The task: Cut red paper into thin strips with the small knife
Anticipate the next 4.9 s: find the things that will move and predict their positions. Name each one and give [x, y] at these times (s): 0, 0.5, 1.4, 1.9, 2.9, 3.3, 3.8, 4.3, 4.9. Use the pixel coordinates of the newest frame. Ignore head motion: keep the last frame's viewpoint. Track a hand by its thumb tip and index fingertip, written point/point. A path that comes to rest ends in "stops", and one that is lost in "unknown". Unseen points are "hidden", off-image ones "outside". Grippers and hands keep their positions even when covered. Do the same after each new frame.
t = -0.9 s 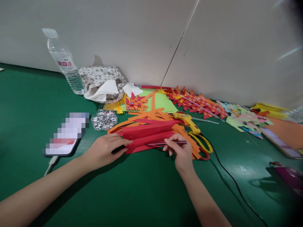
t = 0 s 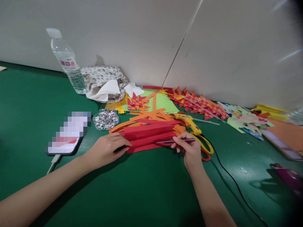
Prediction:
slim purple craft knife: [176, 141] [157, 145] [154, 147] [172, 143] [165, 145] [155, 148] [167, 143] [155, 148] [154, 148]
left hand: [127, 146]/[130, 147] [126, 146]/[130, 147] [126, 148]/[130, 147] [125, 148]/[128, 148] [124, 148]/[125, 149] stops
right hand: [174, 137]/[177, 142] [155, 141]/[158, 147] [152, 142]/[155, 148] [169, 137]/[173, 144] [164, 140]/[167, 147] [151, 145]/[155, 149] [162, 139]/[167, 146] [152, 143]/[156, 150] [151, 144]/[155, 150]

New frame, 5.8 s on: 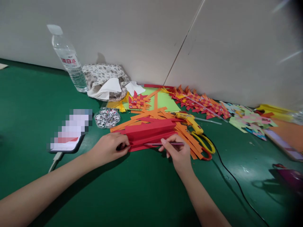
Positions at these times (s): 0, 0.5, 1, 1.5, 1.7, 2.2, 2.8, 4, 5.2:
slim purple craft knife: [165, 144] [159, 146] [155, 146] [153, 146] [154, 146] [154, 148] [153, 148] [155, 147] [152, 147]
right hand: [161, 139]/[166, 147] [157, 142]/[160, 150] [152, 141]/[155, 148] [150, 143]/[153, 150] [152, 142]/[155, 150] [151, 144]/[155, 150] [150, 144]/[154, 150] [153, 144]/[158, 150] [150, 145]/[154, 150]

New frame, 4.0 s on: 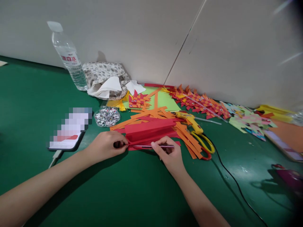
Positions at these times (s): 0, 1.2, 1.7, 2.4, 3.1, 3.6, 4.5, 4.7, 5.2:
slim purple craft knife: [155, 146] [152, 146] [164, 144] [153, 145] [152, 145] [153, 146] [154, 145] stops
right hand: [153, 143]/[157, 149] [149, 144]/[154, 149] [162, 139]/[166, 147] [150, 142]/[154, 148] [150, 142]/[153, 147] [150, 143]/[154, 148] stops

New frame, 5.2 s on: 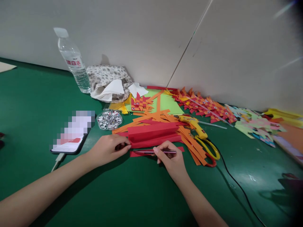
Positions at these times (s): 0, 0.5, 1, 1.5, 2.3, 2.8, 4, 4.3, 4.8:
creased red paper sheet: [154, 136] [146, 121] [154, 123] [166, 130] [194, 111] [140, 151] [135, 140] [143, 157] [152, 139]
slim purple craft knife: [158, 152] [176, 149] [184, 154] [183, 162] [190, 158] [178, 164] [182, 153] [179, 157] [189, 154]
thin red paper strip: [153, 154] [153, 154] [159, 144] [152, 147] [152, 147] [152, 147] hidden hidden hidden
left hand: [128, 146]/[129, 147] [125, 135]/[124, 136] [124, 138]/[124, 139] [126, 143]/[125, 146] [129, 146]/[131, 145] [120, 144]/[126, 144] [121, 134]/[125, 137] [127, 145]/[131, 153] [121, 129]/[122, 129]
right hand: [154, 148]/[158, 154] [176, 140]/[181, 149] [192, 135]/[186, 146] [199, 133]/[185, 140] [220, 138]/[204, 152] [175, 148]/[163, 160] [181, 133]/[176, 134] [175, 139]/[177, 144] [179, 142]/[193, 147]

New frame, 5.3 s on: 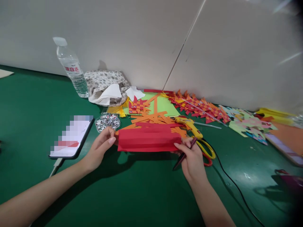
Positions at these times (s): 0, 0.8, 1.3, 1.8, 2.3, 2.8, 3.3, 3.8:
slim purple craft knife: [185, 154] [184, 150] [167, 147] [170, 147] [167, 147] [184, 144] [198, 143] [181, 144]
left hand: [118, 137]/[111, 140] [126, 146]/[117, 143] [125, 149]/[121, 144] [124, 150]/[116, 149] [124, 149]/[115, 150] [124, 148]/[114, 149] [123, 147]/[114, 148] [126, 149]/[116, 151]
right hand: [175, 142]/[189, 147] [200, 134]/[188, 147] [165, 145]/[162, 147] [165, 143]/[166, 148] [164, 144]/[165, 149] [181, 140]/[186, 145] [195, 138]/[198, 142] [179, 140]/[182, 145]

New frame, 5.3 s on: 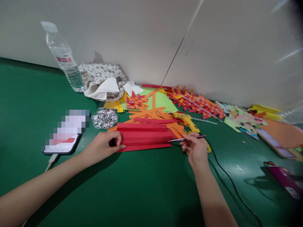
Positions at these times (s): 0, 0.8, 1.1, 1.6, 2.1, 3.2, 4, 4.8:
slim purple craft knife: [187, 139] [203, 140] [178, 138] [162, 143] [177, 140] [201, 140] [162, 143] [162, 143]
left hand: [123, 144]/[115, 146] [122, 144]/[115, 146] [123, 143]/[115, 145] [123, 145]/[115, 146] [122, 144]/[115, 147] [123, 144]/[116, 146] [124, 144]/[126, 131] [126, 148]/[136, 139]
right hand: [184, 135]/[189, 139] [202, 135]/[206, 140] [176, 135]/[178, 139] [157, 141]/[161, 145] [175, 136]/[179, 140] [201, 135]/[204, 141] [157, 142]/[161, 145] [158, 142]/[161, 145]

